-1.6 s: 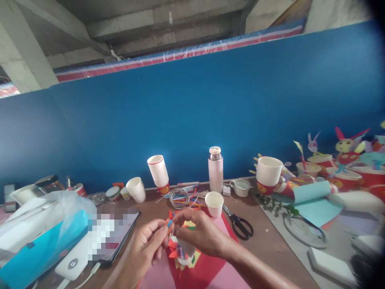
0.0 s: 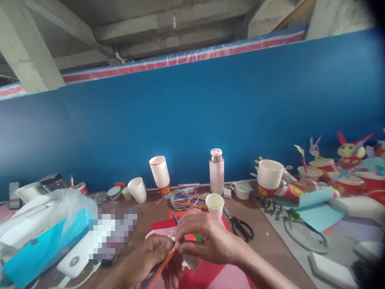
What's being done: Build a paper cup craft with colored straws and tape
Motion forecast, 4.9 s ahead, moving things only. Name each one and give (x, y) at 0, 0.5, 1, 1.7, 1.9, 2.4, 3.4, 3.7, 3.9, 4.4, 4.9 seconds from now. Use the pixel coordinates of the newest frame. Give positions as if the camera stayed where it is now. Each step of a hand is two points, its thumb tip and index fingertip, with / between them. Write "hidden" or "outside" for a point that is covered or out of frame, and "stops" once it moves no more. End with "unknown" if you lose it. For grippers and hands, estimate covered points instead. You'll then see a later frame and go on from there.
bundle of orange and blue straws: (161, 268) (171, 232) (164, 227) (156, 256) (157, 255) (147, 259) (149, 266) (149, 267) (151, 268) (160, 246) (169, 238)
roll of clear tape: (190, 258) (187, 252) (176, 236) (179, 234) (179, 235) (177, 239) (178, 254) (183, 260) (184, 255) (181, 254) (185, 255)
left hand: (176, 238)/(182, 268) (177, 232)/(180, 235) (169, 228)/(170, 236) (169, 230)/(171, 239) (171, 230)/(172, 238) (162, 231)/(161, 232) (172, 235)/(172, 238) (173, 236)/(172, 238) (174, 236)/(174, 237) (175, 245)/(176, 256) (175, 238)/(172, 258)
right hand: (178, 250)/(174, 247) (180, 227)/(175, 215) (175, 239)/(176, 235) (178, 236)/(181, 232) (175, 239)/(184, 236) (172, 245)/(170, 235) (178, 239)/(170, 229) (177, 244)/(170, 234) (176, 243)/(172, 238) (175, 240)/(175, 238) (182, 223)/(175, 225)

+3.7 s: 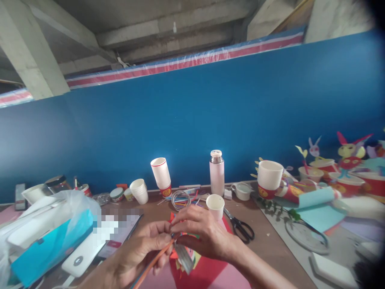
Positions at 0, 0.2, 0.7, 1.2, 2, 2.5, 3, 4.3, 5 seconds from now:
bundle of orange and blue straws: (152, 264) (153, 265) (161, 244) (170, 237) (165, 236) (166, 233) (167, 236) (155, 270) hidden
roll of clear tape: (184, 258) (185, 253) (182, 252) (186, 254) (185, 248) (181, 246) (184, 250) (184, 253) (185, 246)
left hand: (174, 235)/(174, 237) (175, 234)/(175, 236) (176, 244)/(177, 254) (176, 237)/(173, 257) (177, 238)/(176, 245) (173, 229)/(166, 243) (175, 231)/(169, 245) (178, 248)/(173, 254) (170, 245)/(182, 229)
right hand: (178, 242)/(171, 233) (177, 241)/(173, 237) (176, 238)/(176, 237) (182, 223)/(176, 224) (177, 234)/(181, 239) (184, 241)/(171, 226) (187, 243)/(173, 242) (186, 238)/(176, 241) (192, 236)/(188, 238)

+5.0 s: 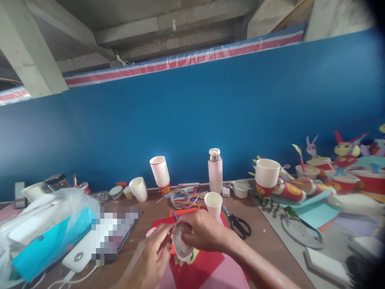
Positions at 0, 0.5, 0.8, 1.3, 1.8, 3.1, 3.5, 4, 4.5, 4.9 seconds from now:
bundle of orange and blue straws: hidden hidden hidden hidden (157, 268) (171, 246) (164, 242) hidden hidden hidden
roll of clear tape: (182, 241) (184, 240) (186, 240) (190, 239) (190, 242) (188, 244) (188, 243) (187, 241) (185, 240) (187, 235)
left hand: (168, 240)/(180, 225) (174, 235)/(179, 228) (175, 233)/(179, 227) (175, 230)/(181, 230) (179, 231)/(180, 245) (179, 233)/(182, 231) (179, 232)/(179, 241) (177, 233)/(180, 234) (173, 233)/(179, 227) (174, 228)/(179, 227)
right hand: (189, 232)/(185, 234) (190, 234)/(189, 238) (192, 235)/(187, 237) (195, 234)/(197, 238) (193, 239)/(193, 240) (191, 239)/(184, 234) (191, 238)/(184, 235) (190, 234)/(185, 234) (191, 235)/(188, 239) (193, 227)/(193, 234)

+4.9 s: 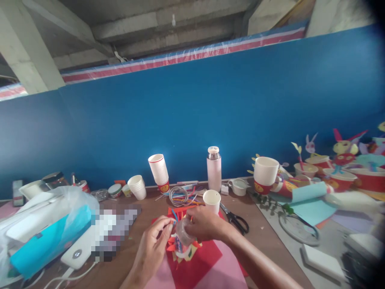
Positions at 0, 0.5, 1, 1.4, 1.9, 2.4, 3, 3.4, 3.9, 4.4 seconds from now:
bundle of orange and blue straws: hidden hidden hidden (160, 260) (166, 250) (171, 242) (159, 246) (159, 241) (156, 254) (164, 248)
left hand: (172, 225)/(177, 225) (173, 227)/(179, 226) (174, 230)/(178, 227) (175, 228)/(182, 232) (180, 236)/(179, 240) (177, 233)/(178, 237) (178, 243)/(179, 236) (174, 233)/(179, 230) (178, 242)/(186, 243) (183, 240)/(176, 257)
right hand: (191, 225)/(191, 231) (190, 227)/(188, 233) (191, 227)/(189, 231) (191, 224)/(192, 225) (190, 227)/(188, 225) (187, 229)/(186, 224) (188, 227)/(185, 226) (189, 226)/(186, 229) (188, 223)/(187, 226) (187, 225)/(185, 225)

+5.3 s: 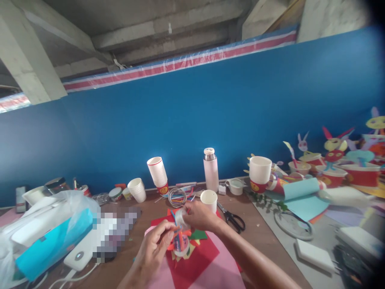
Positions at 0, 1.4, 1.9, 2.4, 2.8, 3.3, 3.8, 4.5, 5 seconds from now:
bundle of orange and blue straws: hidden (152, 268) (156, 272) (163, 277) (171, 274) (167, 262) (179, 253) hidden hidden
roll of clear tape: (182, 219) (176, 225) (176, 226) (178, 226) (180, 227) (154, 222) (159, 226) (170, 252) (169, 256)
left hand: (174, 231)/(178, 231) (182, 241)/(182, 250) (185, 244)/(186, 250) (182, 243)/(180, 230) (186, 247)/(185, 225) (170, 227)/(170, 222) (172, 232)/(171, 220) (175, 240)/(177, 235) (175, 238)/(178, 236)
right hand: (187, 217)/(184, 220) (180, 221)/(170, 215) (182, 223)/(172, 215) (181, 223)/(175, 218) (186, 224)/(178, 214) (173, 222)/(172, 224) (174, 223)/(172, 225) (174, 233)/(171, 238) (172, 232)/(172, 237)

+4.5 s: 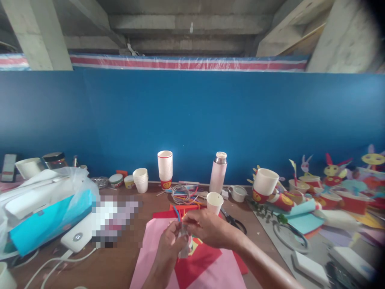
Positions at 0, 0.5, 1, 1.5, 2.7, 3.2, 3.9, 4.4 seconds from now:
bundle of orange and blue straws: hidden hidden hidden hidden (204, 230) (207, 235) (210, 243) (209, 246)
roll of clear tape: (183, 245) (183, 248) (183, 248) (186, 247) (180, 246) (180, 248) (183, 250) (186, 253)
black-handled scissors: (233, 223) (233, 223) (233, 223) (233, 223) (233, 220) (258, 221) (238, 270) (237, 271)
left hand: (191, 233)/(189, 230) (190, 232)/(190, 230) (190, 226)/(191, 229) (195, 232)/(194, 228) (183, 225)/(186, 229) (185, 225)/(185, 224) (188, 230)/(187, 225) (189, 231)/(190, 227)
right hand: (190, 227)/(186, 231) (188, 226)/(186, 231) (193, 230)/(194, 235) (193, 226)/(197, 231) (236, 223)/(236, 223) (256, 218)/(249, 215) outside/(236, 275) outside/(232, 274)

